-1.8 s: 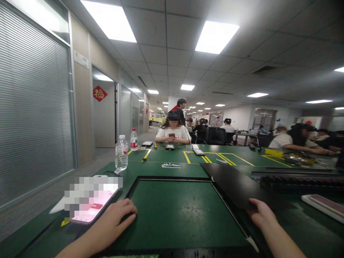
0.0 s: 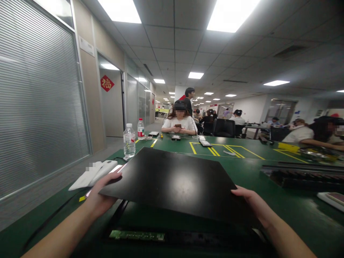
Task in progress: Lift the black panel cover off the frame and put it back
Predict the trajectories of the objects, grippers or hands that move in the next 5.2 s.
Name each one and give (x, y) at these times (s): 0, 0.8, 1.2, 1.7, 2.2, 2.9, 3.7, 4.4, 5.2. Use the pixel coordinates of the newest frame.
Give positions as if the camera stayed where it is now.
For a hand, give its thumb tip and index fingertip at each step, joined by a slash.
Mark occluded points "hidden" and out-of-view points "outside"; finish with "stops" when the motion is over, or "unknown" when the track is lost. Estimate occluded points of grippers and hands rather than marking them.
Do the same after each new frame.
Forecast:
flat black panel cover: (179, 179) (178, 184) (177, 185) (179, 186) (181, 188) (177, 183) (180, 188) stops
left hand: (124, 174)/(128, 166) (130, 177)/(135, 167) (132, 179)/(136, 168) (136, 181)/(139, 169) (138, 183)/(142, 172) (131, 173)/(134, 165) (136, 179)/(139, 171) (138, 182)/(140, 172) (138, 182)/(139, 175)
right hand: (231, 191)/(220, 183) (235, 187)/(232, 179) (235, 186)/(231, 178) (238, 185)/(234, 180) (238, 185)/(235, 182) (235, 183)/(231, 182) (237, 184)/(234, 185) (237, 190)/(234, 190) (237, 191)/(233, 192)

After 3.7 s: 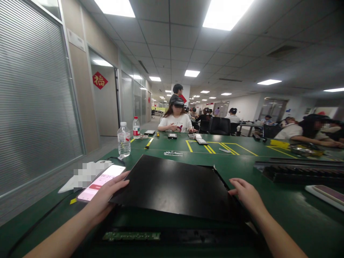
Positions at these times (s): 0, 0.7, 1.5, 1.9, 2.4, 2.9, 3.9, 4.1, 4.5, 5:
left hand: (131, 179)/(134, 170) (133, 182)/(135, 171) (132, 181)/(133, 174) (132, 186)/(133, 178) (133, 193)/(133, 185) (133, 195)/(133, 186) (131, 213)/(140, 196) (131, 200)/(138, 187) (125, 194)/(133, 185) (126, 186)/(134, 179)
right hand: (232, 180)/(229, 181) (231, 185)/(228, 186) (231, 187)/(228, 188) (231, 187)/(228, 188) (231, 187)/(228, 189) (232, 187)/(228, 189) (232, 188)/(228, 188) (232, 187)/(228, 187) (233, 192)/(231, 190) (232, 192)/(229, 190)

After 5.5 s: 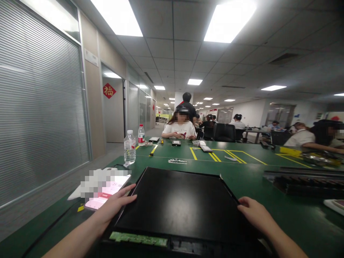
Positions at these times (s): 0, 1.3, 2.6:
flat black panel cover: (182, 199) (181, 196) (183, 190)
left hand: (137, 193)/(135, 184) (138, 187)/(141, 178) (135, 186)/(136, 172)
right hand: (240, 205)/(237, 203) (240, 204)/(237, 201) (236, 192)/(234, 191)

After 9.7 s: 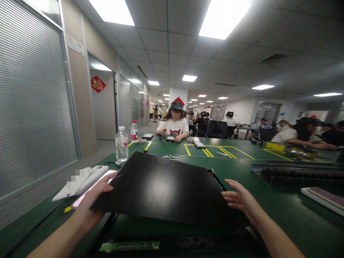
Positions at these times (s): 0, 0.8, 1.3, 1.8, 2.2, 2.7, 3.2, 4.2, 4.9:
flat black panel cover: (169, 186) (173, 189) (174, 192) (175, 191) (175, 192) (175, 192) (175, 191) (176, 196) (176, 197)
left hand: (117, 185)/(121, 173) (130, 189)/(128, 178) (133, 191)/(131, 181) (135, 190)/(134, 180) (134, 191)/(132, 183) (133, 192)/(132, 183) (134, 191)/(134, 180) (129, 203)/(130, 194) (128, 204)/(130, 192)
right hand: (229, 183)/(225, 180) (232, 182)/(229, 182) (230, 185)/(227, 185) (229, 188)/(226, 189) (230, 191)/(227, 192) stops

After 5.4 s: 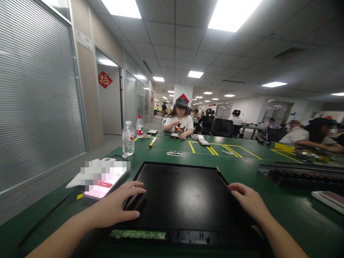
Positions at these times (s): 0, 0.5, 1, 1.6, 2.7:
left hand: (136, 213)/(146, 192) (137, 200)/(143, 186) (130, 193)/(139, 183) (133, 181)/(135, 171) (141, 185)/(139, 174)

